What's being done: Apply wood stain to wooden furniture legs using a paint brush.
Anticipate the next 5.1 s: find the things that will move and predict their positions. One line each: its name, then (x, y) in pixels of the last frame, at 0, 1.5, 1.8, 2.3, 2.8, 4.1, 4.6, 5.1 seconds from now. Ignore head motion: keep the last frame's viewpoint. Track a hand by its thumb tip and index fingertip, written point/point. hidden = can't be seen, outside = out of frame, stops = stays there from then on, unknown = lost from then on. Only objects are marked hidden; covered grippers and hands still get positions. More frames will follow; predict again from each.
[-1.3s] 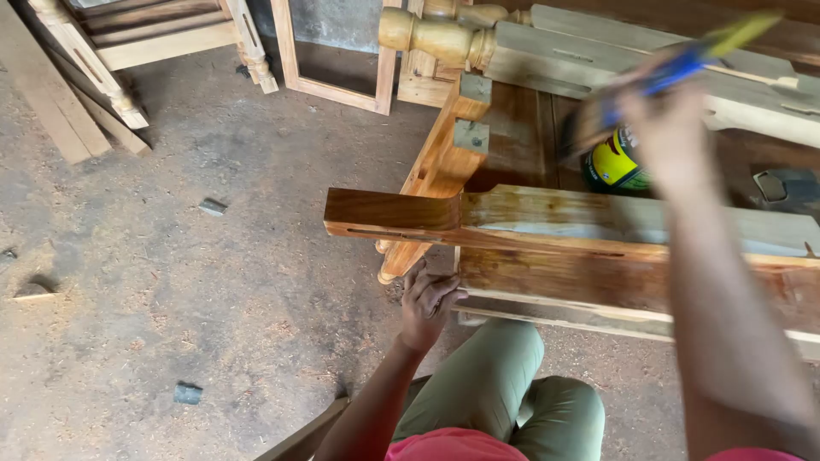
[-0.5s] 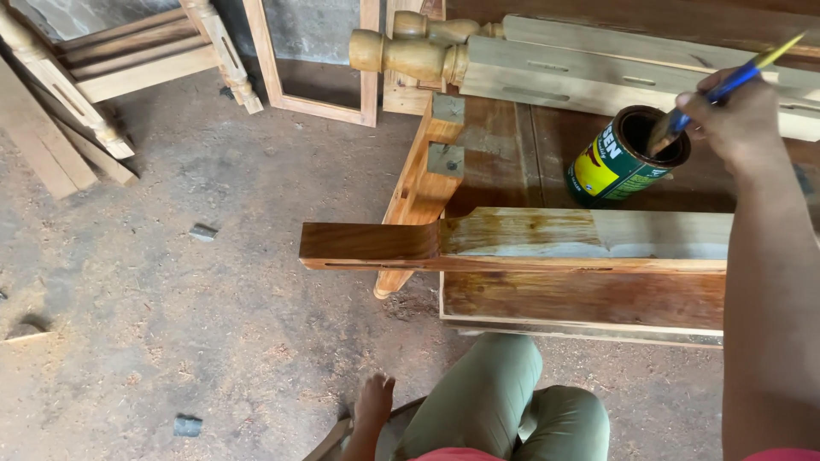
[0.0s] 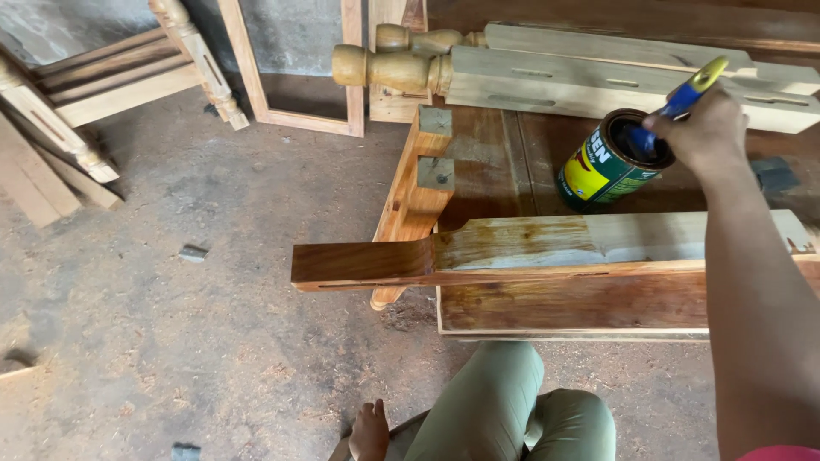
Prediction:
paint brush with blue and yellow handle: (674, 108) (681, 95) (688, 94) (708, 91) (684, 183) (602, 230) (578, 232) (607, 230)
right hand: (649, 125)/(676, 109) (667, 99)/(718, 87) (670, 99)/(721, 79) (692, 92)/(742, 75) (700, 164)/(723, 154) (609, 219)/(633, 211) (585, 222)/(605, 212) (618, 220)/(640, 212)

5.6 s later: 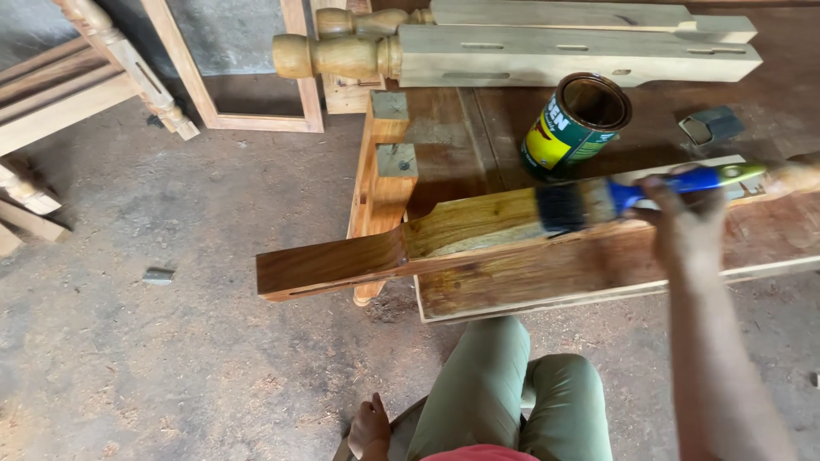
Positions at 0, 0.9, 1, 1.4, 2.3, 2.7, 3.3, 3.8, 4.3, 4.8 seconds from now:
paint brush with blue and yellow handle: (644, 192) (540, 204) (514, 216) (533, 201) (725, 185) (553, 209) (542, 187) (546, 196) (577, 195) (671, 190)
right hand: (654, 181)/(675, 170) (537, 204)/(530, 195) (503, 218)/(497, 209) (528, 200)/(555, 180) (732, 176)/(760, 162) (539, 205)/(547, 196) (548, 180)/(571, 162) (547, 191)/(569, 171) (580, 185)/(606, 169) (681, 181)/(708, 172)

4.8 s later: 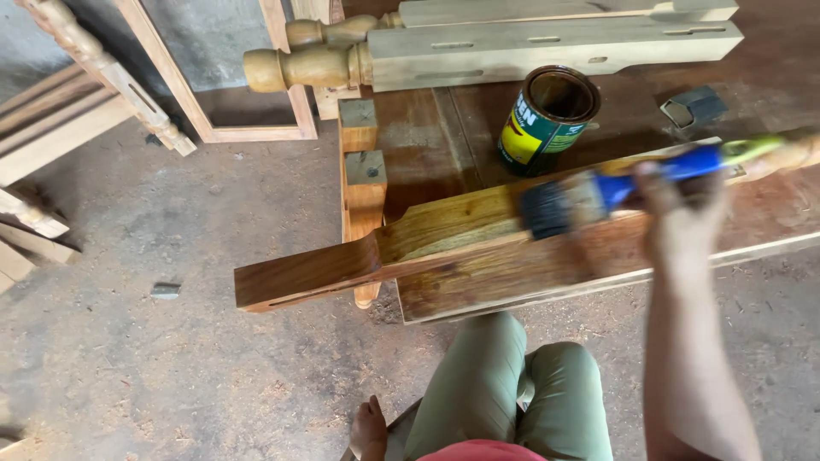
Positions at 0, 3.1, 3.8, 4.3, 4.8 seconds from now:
paint brush with blue and yellow handle: (641, 179) (722, 168) (617, 208) (736, 218) (666, 252)
right hand: (649, 171)/(675, 160) (720, 167)/(713, 159) (596, 224)/(612, 211) (743, 227)/(755, 216) (671, 249)/(675, 247)

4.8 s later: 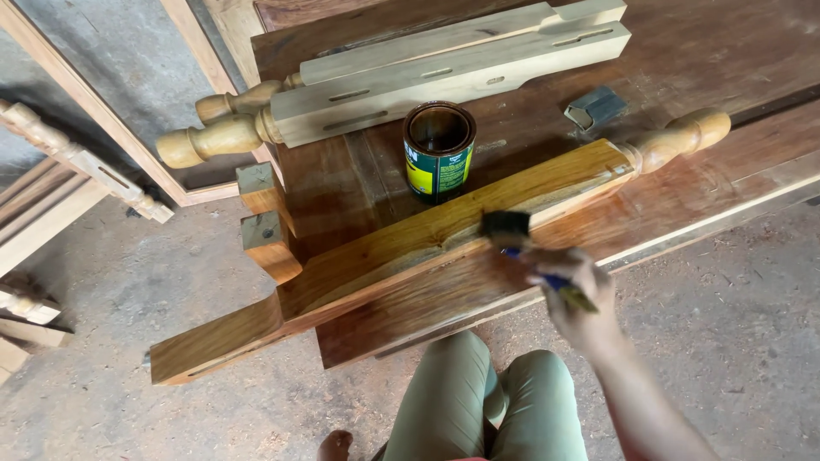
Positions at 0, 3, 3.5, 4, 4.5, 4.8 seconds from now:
paint brush with blue and yellow handle: (536, 262) (646, 170) (575, 196) (444, 241) (664, 134) (602, 133)
left hand: (355, 430)/(353, 428) (358, 426)/(351, 430) (345, 430)/(342, 432) (305, 405)/(304, 407) (204, 409)/(209, 406) (189, 401)/(193, 397)
right hand: (543, 258)/(538, 258) (648, 162)/(674, 152) (571, 181)/(578, 179) (436, 244)/(448, 230) (667, 128)/(684, 126) (593, 136)/(612, 130)

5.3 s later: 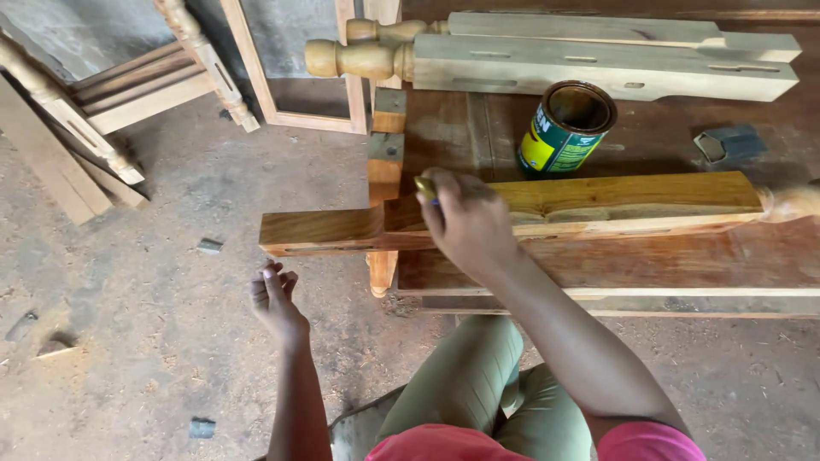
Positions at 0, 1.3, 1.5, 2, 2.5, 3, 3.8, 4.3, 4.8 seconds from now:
paint brush with blue and yellow handle: (429, 195) outside outside (733, 267) (736, 297) (724, 84) (613, 63) (647, 48) (657, 66)
partly stained wooden furniture leg: (551, 209) (540, 203) (543, 205) (550, 238) stops
left hand: (268, 272)/(273, 265) (266, 242)/(268, 238) (272, 241)/(273, 236) (277, 267)/(273, 241) (291, 267)/(284, 245) (317, 275)/(314, 248) (244, 287)/(261, 272) (249, 289)/(244, 271) (259, 288)/(256, 270)
right hand: (422, 188)/(435, 178) outside outside (766, 259)/(769, 251) (770, 299)/(764, 294) (744, 75)/(790, 66) (596, 74)/(616, 60) (640, 47)/(669, 24) (658, 58)/(686, 52)

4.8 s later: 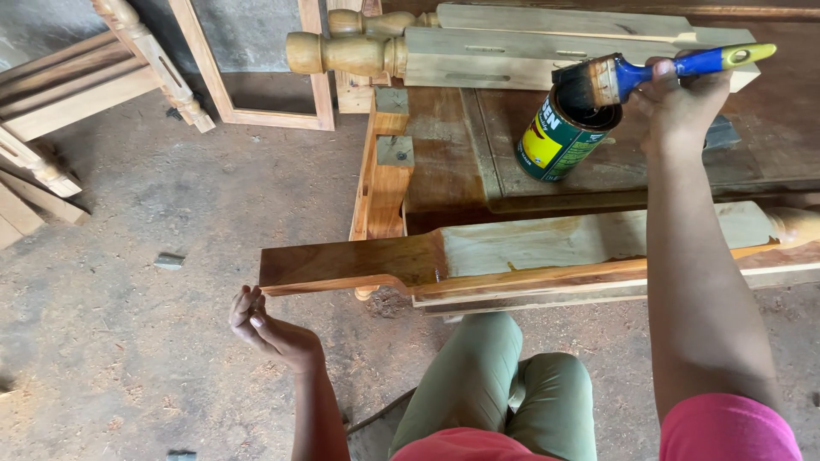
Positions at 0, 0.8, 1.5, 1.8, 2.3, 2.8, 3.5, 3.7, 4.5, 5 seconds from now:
paint brush with blue and yellow handle: (660, 70) (659, 62) (709, 55) (641, 167) (584, 221) (592, 225) (541, 222) (552, 230) (780, 210) (439, 251)
left hand: (253, 318)/(249, 298) (292, 299)/(240, 299) (321, 292)/(283, 282) (328, 288)/(290, 273) (330, 291)/(304, 271) (326, 291)/(302, 270) (326, 292)/(303, 271) (328, 292)/(297, 273) (331, 290)/(307, 272) (330, 290)/(308, 273)
right hand: (661, 63)/(688, 57) (667, 55)/(686, 42) (702, 62)/(727, 53) (655, 152)/(685, 141) (591, 211)/(612, 203) (602, 213)/(628, 207) (545, 211)/(571, 208) (558, 218)/(583, 211) (768, 214)/(779, 212) (440, 237)/(450, 226)

